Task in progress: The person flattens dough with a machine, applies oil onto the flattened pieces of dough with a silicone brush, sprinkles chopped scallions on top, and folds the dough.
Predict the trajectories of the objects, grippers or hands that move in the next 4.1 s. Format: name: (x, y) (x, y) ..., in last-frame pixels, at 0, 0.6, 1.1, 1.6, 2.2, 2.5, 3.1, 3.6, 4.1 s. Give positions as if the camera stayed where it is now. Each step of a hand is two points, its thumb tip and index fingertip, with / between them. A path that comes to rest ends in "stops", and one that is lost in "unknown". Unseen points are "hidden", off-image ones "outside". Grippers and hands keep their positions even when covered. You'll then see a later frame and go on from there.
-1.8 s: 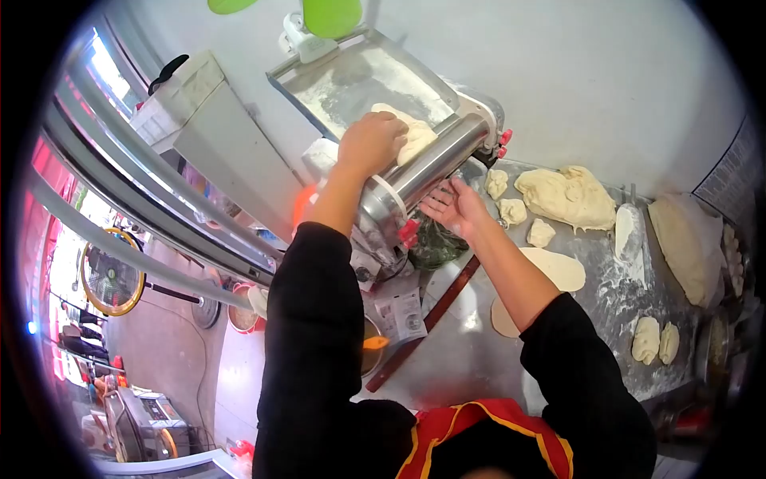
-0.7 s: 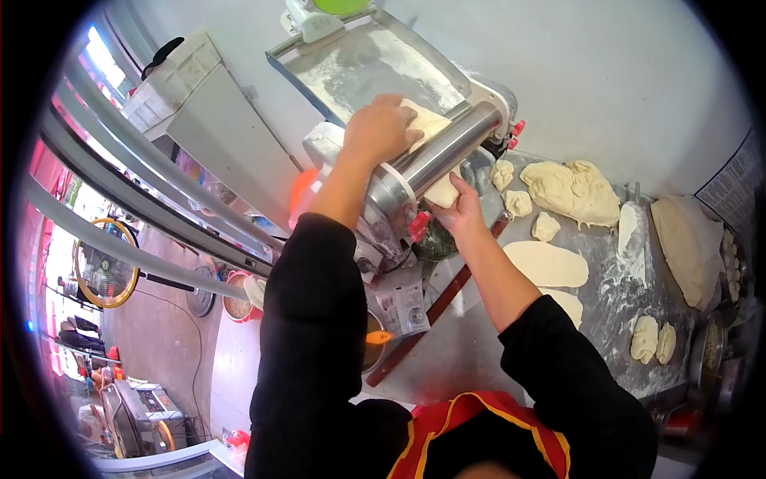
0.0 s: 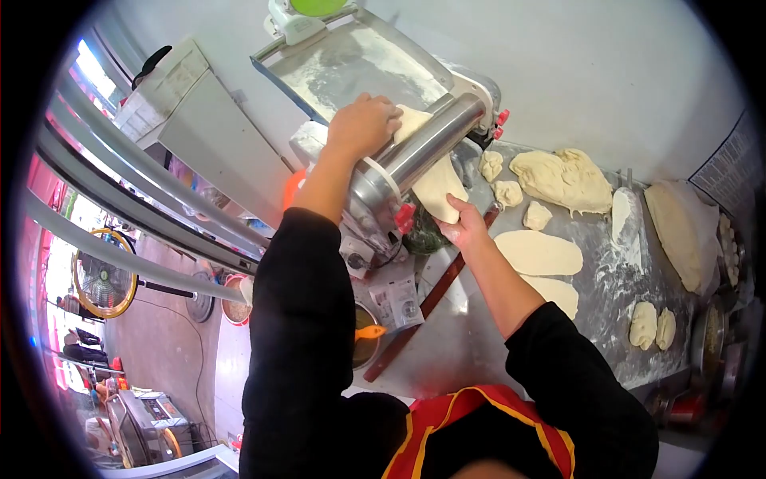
pale dough piece: (436, 182) (448, 187) (458, 187) (458, 205) (470, 255) (502, 334) stops
pale dough piece: hidden hidden hidden (571, 345) (571, 345) (580, 343) (597, 336) (613, 330) (471, 134)
left hand: (398, 123)/(398, 116) (397, 107)/(397, 91) (474, 230)/(481, 224) (431, 172)/(449, 162) (448, 223)/(473, 219) (474, 340)/(480, 328) (506, 369)/(507, 356) (544, 367)/(541, 352) (446, 129)/(454, 117)
right hand: (448, 194)/(443, 187) (476, 211)/(473, 203) (506, 218)/(505, 205) (508, 253)/(506, 237) (535, 302)/(530, 283) (570, 349)/(564, 335) (569, 350)/(570, 347) (614, 324)/(618, 324) (548, 190)/(539, 168)

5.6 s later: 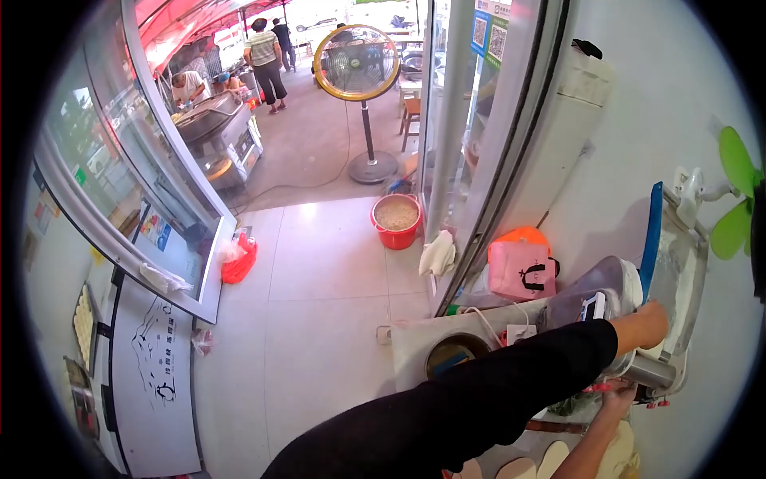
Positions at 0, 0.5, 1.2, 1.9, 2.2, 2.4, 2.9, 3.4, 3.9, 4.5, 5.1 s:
pale dough piece: hidden hidden (606, 389) (609, 404) (621, 391) (613, 413) (600, 434) outside outside outside outside
left hand: (646, 338)/(648, 335) (647, 338)/(648, 337) (644, 343)/(646, 337) (663, 346)/(664, 334) (605, 454)/(599, 447) (592, 435)/(584, 438) (615, 398)/(624, 404) outside outside (457, 462)/(460, 456) (435, 353)/(428, 356)
right hand: (637, 376)/(632, 368) (621, 384)/(624, 380) (613, 389)/(612, 381) (604, 421)/(605, 412) (609, 432)/(610, 423) (613, 441)/(611, 431) (585, 471)/(588, 458) outside outside outside (519, 438)/(536, 423)

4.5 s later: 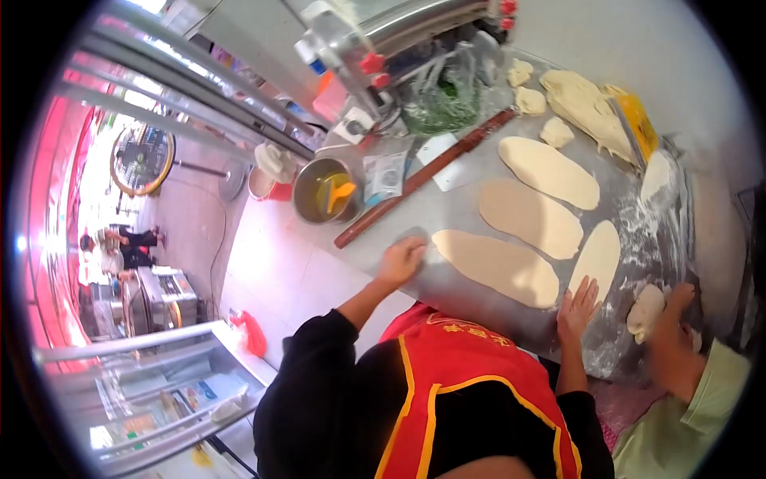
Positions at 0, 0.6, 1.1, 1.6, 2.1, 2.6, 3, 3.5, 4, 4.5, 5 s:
metal oil bowl: (327, 190) (330, 192) (332, 193) (332, 193) (435, 203) (510, 219) (510, 203) (474, 191) (450, 192) (452, 206) (460, 216)
orange and blue brush: (337, 192) (337, 192) (337, 192) (339, 195) (425, 211) (525, 214) (559, 203) (575, 176) (556, 223) (612, 279) (611, 288)
left hand: (422, 249)/(421, 242) (299, 207)/(303, 213) (301, 206)/(303, 219) (296, 202)/(300, 215) (386, 194)/(384, 210) (472, 204)/(464, 210) (473, 189)/(468, 200) (436, 183)/(429, 196) (413, 190)/(407, 209) (416, 207)/(417, 222) (422, 220)/(429, 226)
right hand: (569, 294)/(589, 279) (414, 175)/(408, 150) (338, 132)/(339, 122) (361, 203)/(332, 185) (422, 210)/(411, 206) (530, 228)/(518, 205) (566, 201)/(567, 194) (583, 175)/(581, 176) (570, 221)/(568, 224) (622, 282)/(619, 283) (621, 290)/(619, 291)

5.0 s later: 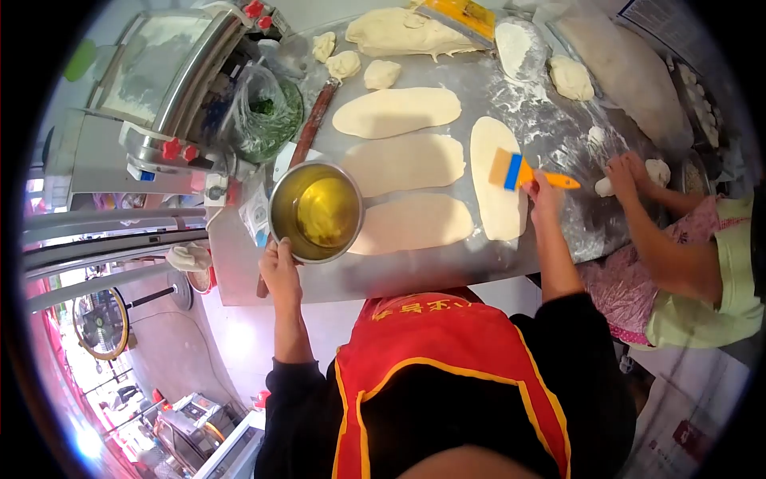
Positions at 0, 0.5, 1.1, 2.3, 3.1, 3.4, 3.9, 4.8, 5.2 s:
metal oil bowl: (316, 212) (292, 232) (213, 273) (221, 270) stops
orange and blue brush: (528, 175) (477, 220) (345, 230) (454, 154) (324, 112) (456, 96) (493, 100) (485, 141) (505, 189)
left hand: (284, 239)/(295, 239) (262, 257)/(272, 265) (198, 295)/(206, 298) (192, 304)/(191, 305) (328, 232)/(309, 213) (327, 231)/(310, 213) (328, 231)/(312, 212) stops
right hand: (537, 171)/(536, 173) (471, 224)/(471, 215) (324, 236)/(331, 238) (455, 145)/(456, 144) (314, 118)/(318, 112) (458, 85)/(459, 88) (491, 90)/(492, 94) (488, 135)/(485, 134) (506, 206)/(501, 193)

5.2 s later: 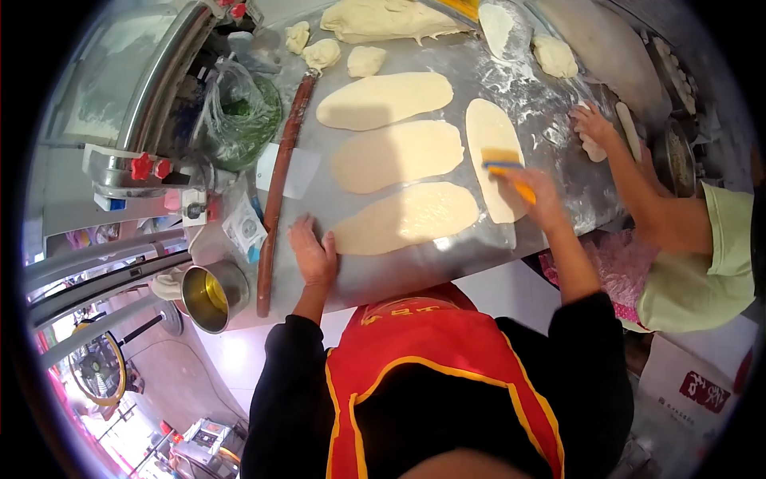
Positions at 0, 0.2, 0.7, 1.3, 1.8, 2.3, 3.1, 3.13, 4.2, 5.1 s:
orange and blue brush: (509, 171) (521, 224) (506, 99) (482, 138) (360, 249) (463, 193) (210, 289) stops
white plastic seasoning packet: (243, 225) (243, 225) (243, 225) (243, 225) (243, 225) (243, 225) (243, 225) (246, 230) (251, 254) (240, 294)
left hand: (329, 234)/(312, 219) (329, 235)/(312, 219) (329, 235)/(311, 219) (329, 236)/(310, 219) (311, 240)/(300, 225) (293, 270)/(287, 258) (269, 287)/(256, 282) (267, 287)/(254, 282) (240, 271)/(259, 254) (247, 344)/(245, 331)
right hand: (514, 188)/(508, 176) (531, 234)/(528, 226) (504, 100)/(503, 96) (485, 147)/(483, 139) (361, 275)/(345, 267) (459, 187)/(457, 190) (236, 267)/(225, 249) (241, 257)/(230, 242) (206, 287)/(206, 286) (250, 356)/(244, 352)

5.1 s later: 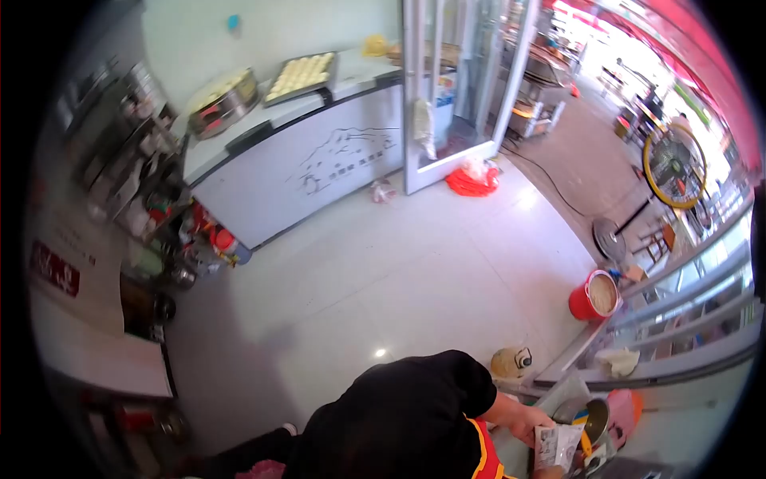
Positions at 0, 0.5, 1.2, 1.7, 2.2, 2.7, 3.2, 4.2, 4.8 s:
white plastic seasoning packet: (557, 447) (541, 421) (537, 433) (540, 463) outside (541, 477) (559, 460) (568, 469) outside
left hand: (553, 429)/(554, 439) (512, 442)/(524, 433) (527, 419)/(526, 423) (545, 444)/(540, 453) (537, 463)/(537, 469) (552, 467)/(551, 471) (564, 452)/(563, 455) (576, 456)/(572, 457) (568, 462)/(563, 462)
right hand: (551, 451)/(556, 444) (547, 397)/(546, 391) (556, 431)/(547, 422) (559, 458)/(560, 451) outside/(551, 478) outside outside outside outside

